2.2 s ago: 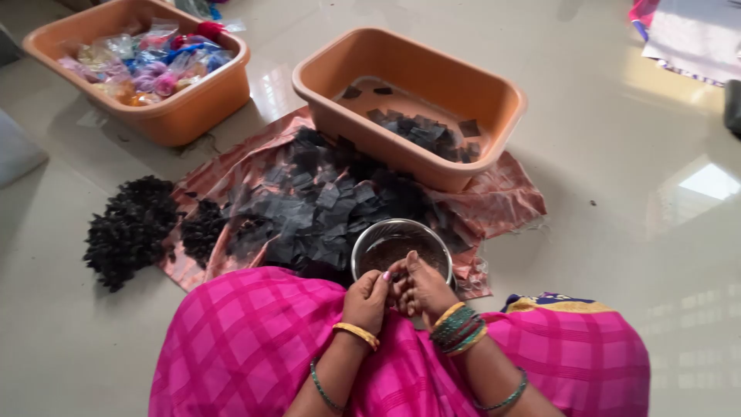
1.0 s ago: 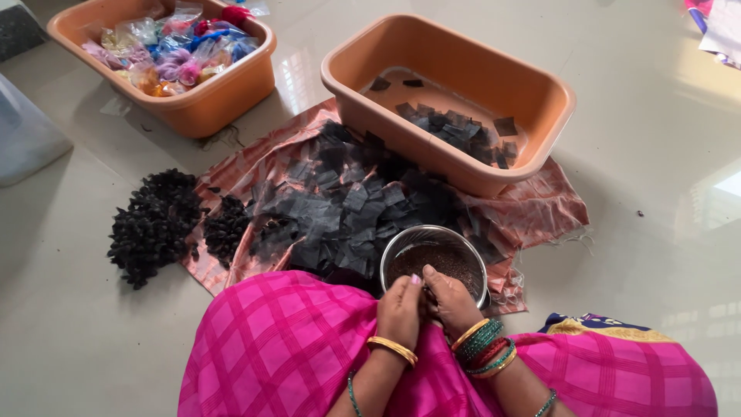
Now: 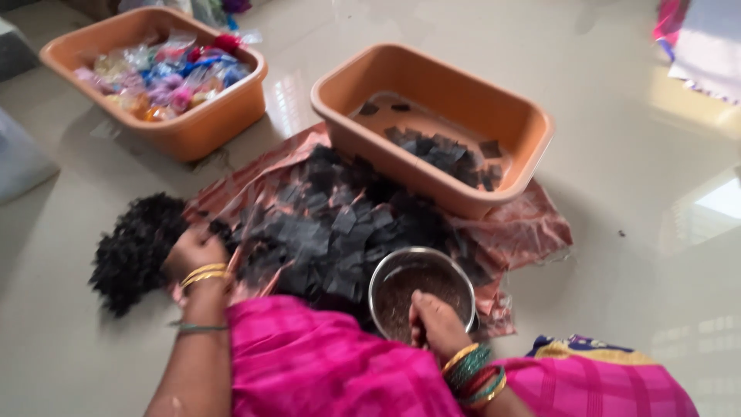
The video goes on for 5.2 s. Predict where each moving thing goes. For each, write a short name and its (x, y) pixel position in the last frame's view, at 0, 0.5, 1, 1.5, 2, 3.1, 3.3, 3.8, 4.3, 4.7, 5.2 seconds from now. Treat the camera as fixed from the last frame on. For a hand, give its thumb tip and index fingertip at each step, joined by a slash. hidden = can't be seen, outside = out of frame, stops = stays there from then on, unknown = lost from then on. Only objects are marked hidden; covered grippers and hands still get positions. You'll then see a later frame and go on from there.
black fabric square: hidden hidden hidden hidden (329, 230) (357, 281) (350, 283) (357, 288) (389, 298) (392, 300) (397, 309)
left hand: (207, 234)/(205, 237) (314, 229)/(305, 231) (339, 234)/(335, 235) (340, 242)/(335, 242) (337, 230)/(326, 229) (361, 282)/(359, 288) (339, 275)/(339, 277) (347, 282)/(345, 279) (377, 296)/(379, 294) (387, 303)/(388, 299) (391, 311)/(394, 303)
right hand: (418, 294)/(414, 318) (397, 298)/(402, 315) (391, 293)/(394, 312) (393, 295)/(399, 311) (398, 296)/(404, 315) (409, 304)/(406, 302) (400, 319)/(395, 319) (457, 304)/(449, 302) (409, 339)/(404, 334) (430, 296)/(423, 290) (408, 310)/(396, 301)

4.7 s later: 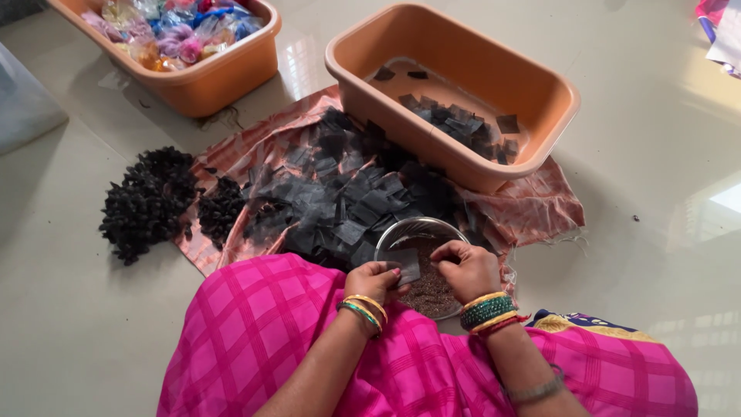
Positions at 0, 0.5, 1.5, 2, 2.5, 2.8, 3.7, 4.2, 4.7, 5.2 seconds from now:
black fabric square: (402, 265) (405, 275) (409, 275) (410, 290) (409, 289) (407, 285) (399, 266) (401, 272) (402, 274) (404, 283)
left hand: (397, 268)/(398, 265) (400, 277)/(402, 270) (399, 275)/(400, 268) (402, 291)/(407, 284) (401, 284)/(396, 278) (394, 277)/(396, 270) (387, 267)/(391, 259) (395, 271)/(397, 262) (409, 282)/(398, 258) (414, 292)/(388, 265)
right hand: (441, 262)/(434, 256) (419, 274)/(407, 265) (432, 273)/(415, 263) (416, 286)/(412, 274) (420, 279)/(422, 272) (425, 278)/(419, 272) (417, 271)/(412, 265) (415, 277)/(409, 270) (420, 279)/(408, 267) (413, 288)/(408, 276)

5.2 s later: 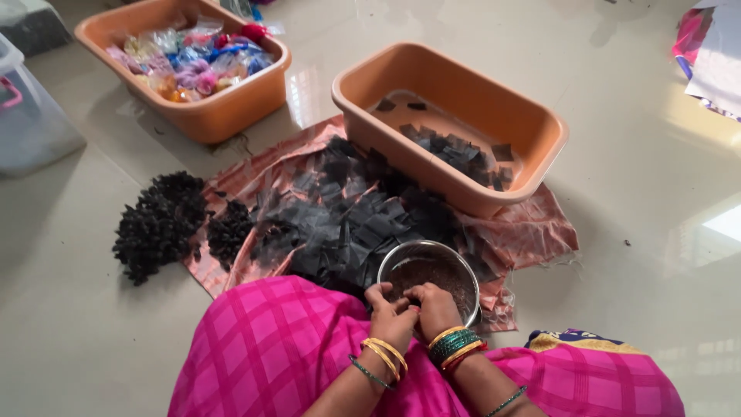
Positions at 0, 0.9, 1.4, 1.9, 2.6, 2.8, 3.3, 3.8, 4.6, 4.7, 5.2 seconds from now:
black fabric square: (404, 301) (405, 304) (411, 306) (412, 299) (394, 294) (384, 291) (394, 284) (398, 292) (407, 305) (408, 303) (416, 301)
left hand: (414, 310)/(389, 284) (401, 303)/(402, 297) (410, 308)/(412, 303) (406, 298)/(414, 294) (385, 288)/(393, 290) (378, 284)/(385, 287) (390, 289)/(394, 289) (397, 292)/(398, 299) (411, 302)/(414, 310) (408, 300)/(413, 307) (413, 296)/(417, 307)
right hand: (413, 307)/(408, 294) (409, 307)/(413, 303) (419, 303)/(415, 302) (420, 294)/(420, 290) (404, 308)/(394, 289) (396, 314)/(386, 289) (399, 288)/(391, 268) (404, 295)/(402, 286) (418, 312)/(414, 304) (420, 312)/(415, 294) (422, 313)/(419, 306)

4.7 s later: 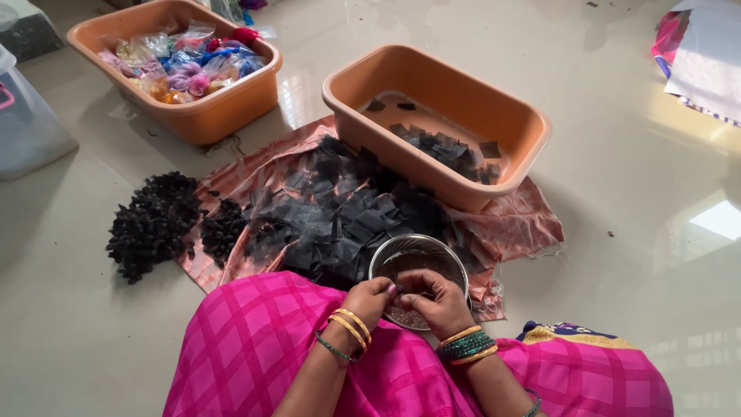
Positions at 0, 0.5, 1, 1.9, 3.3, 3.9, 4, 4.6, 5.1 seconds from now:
black fabric square: (395, 291) (402, 289) (399, 281) (413, 283) (397, 281) (399, 282) (406, 282) (432, 306) (388, 282)
left hand: (396, 288)/(400, 296) (400, 285)/(404, 296) (396, 280)/(404, 288) (409, 284)/(409, 284) (392, 279)/(401, 289) (394, 280)/(395, 291) (403, 279)/(397, 289) (435, 307)/(436, 316) (384, 273)/(390, 286)
right hand: (406, 298)/(401, 281) (407, 299)/(405, 292) (402, 271)/(407, 286) (417, 268)/(421, 289) (402, 271)/(407, 280) (403, 272)/(398, 292) (407, 273)/(414, 296) (441, 250)/(402, 271) (394, 291)/(391, 278)

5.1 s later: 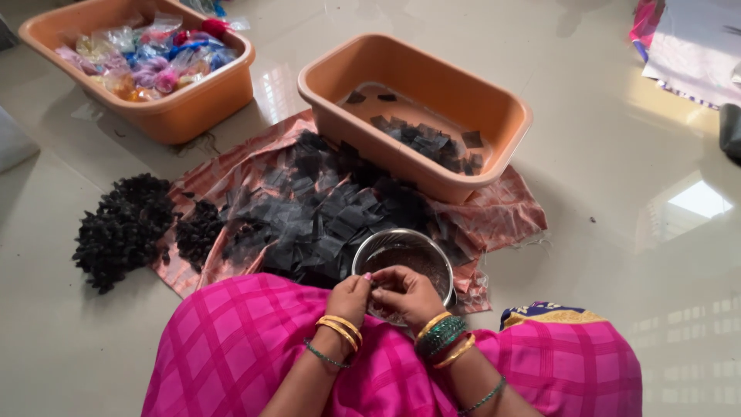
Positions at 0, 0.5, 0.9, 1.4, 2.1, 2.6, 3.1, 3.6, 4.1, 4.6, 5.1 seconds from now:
black fabric square: (372, 281) (373, 280) (374, 279) (183, 215) hidden hidden hidden hidden hidden hidden hidden
black fabric square: hidden hidden hidden hidden hidden (325, 223) (333, 251) (367, 281) (379, 269) hidden hidden
left hand: (367, 272)/(374, 285) (373, 275)/(380, 288) (370, 276)/(372, 290) (190, 209)/(187, 222) (344, 217)/(330, 199) (326, 218)/(320, 217) (323, 249)/(320, 253) (365, 279)/(351, 271) (348, 258)/(342, 265) (277, 217)/(277, 211) (323, 270)/(343, 245)
right hand: (377, 292)/(373, 278) (377, 282)/(377, 284) (379, 275)/(375, 287) (404, 240)/(413, 245) (383, 244)/(382, 238) (383, 261)/(380, 256) (385, 277)/(381, 271) (382, 282)/(381, 274) (390, 276)/(389, 273) (435, 236)/(446, 221) (409, 231)/(409, 225)

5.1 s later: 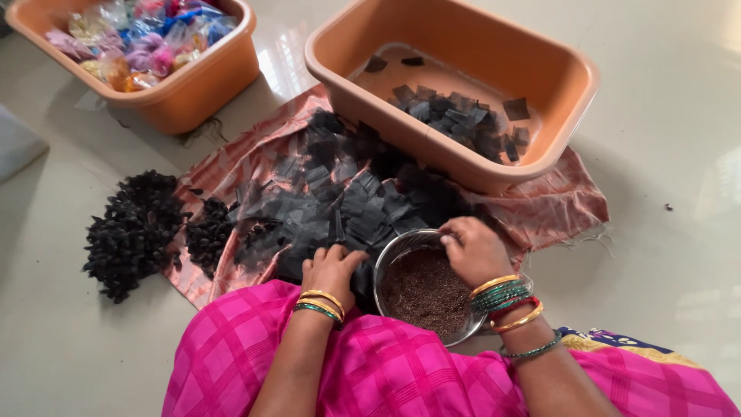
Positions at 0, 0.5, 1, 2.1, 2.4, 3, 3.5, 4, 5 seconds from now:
black fabric square: hidden hidden (377, 316) (396, 288) (398, 285) (411, 299) (411, 299) (408, 289) (407, 303)
left hand: (344, 283)/(366, 254) (357, 286)/(364, 271) (347, 294)/(399, 265) (380, 282)/(381, 280) (382, 285)/(383, 282) (399, 297)/(401, 291) (397, 296)/(400, 290) (393, 292)/(395, 287) (407, 314)/(403, 293)
right hand: (445, 238)/(444, 230) (434, 298)/(436, 291) (421, 316)/(399, 299) (431, 326)/(436, 313) (423, 321)/(421, 319) (420, 302)/(408, 294) (420, 307)/(403, 295) (440, 300)/(425, 285) (422, 307)/(417, 296)

